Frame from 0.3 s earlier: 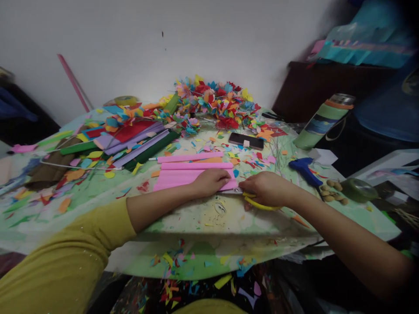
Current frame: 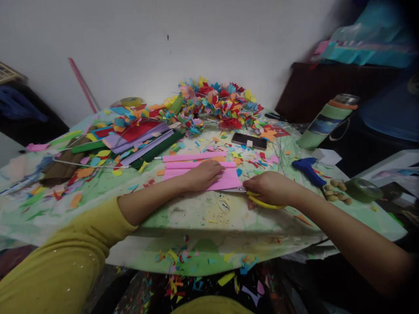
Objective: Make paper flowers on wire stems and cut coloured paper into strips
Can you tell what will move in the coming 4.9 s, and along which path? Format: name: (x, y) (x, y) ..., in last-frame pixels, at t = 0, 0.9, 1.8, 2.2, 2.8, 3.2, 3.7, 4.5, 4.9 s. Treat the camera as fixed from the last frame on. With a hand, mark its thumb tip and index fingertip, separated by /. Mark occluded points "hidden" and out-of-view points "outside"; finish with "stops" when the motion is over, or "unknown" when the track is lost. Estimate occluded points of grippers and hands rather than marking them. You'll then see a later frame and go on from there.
yellow-handled scissors: (250, 194) (243, 193) (236, 192) (237, 191) (232, 192) (239, 192) (252, 190) (258, 193) (255, 194)
left hand: (223, 177)/(226, 173) (220, 178)/(224, 169) (221, 177)/(224, 169) (208, 177)/(212, 165) (208, 178)/(213, 164) (208, 177)/(212, 164) (207, 177)/(212, 165) (210, 186)/(210, 182) (211, 183)/(205, 183)
right hand: (250, 199)/(253, 194) (244, 196)/(247, 192) (236, 194)/(238, 190) (237, 193)/(239, 191) (232, 195)/(235, 191) (238, 197)/(243, 192) (250, 199)/(251, 189) (256, 200)/(253, 189) (254, 202)/(251, 191)

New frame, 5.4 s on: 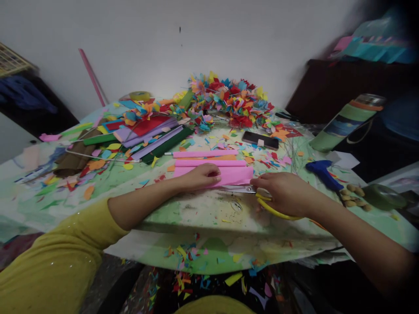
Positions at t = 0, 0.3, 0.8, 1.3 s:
yellow-handled scissors: (258, 194) (258, 192) (248, 190) (238, 190)
right hand: (258, 200)/(255, 191) (258, 197)/(258, 191) (246, 197)/(250, 188) (235, 199)/(240, 190)

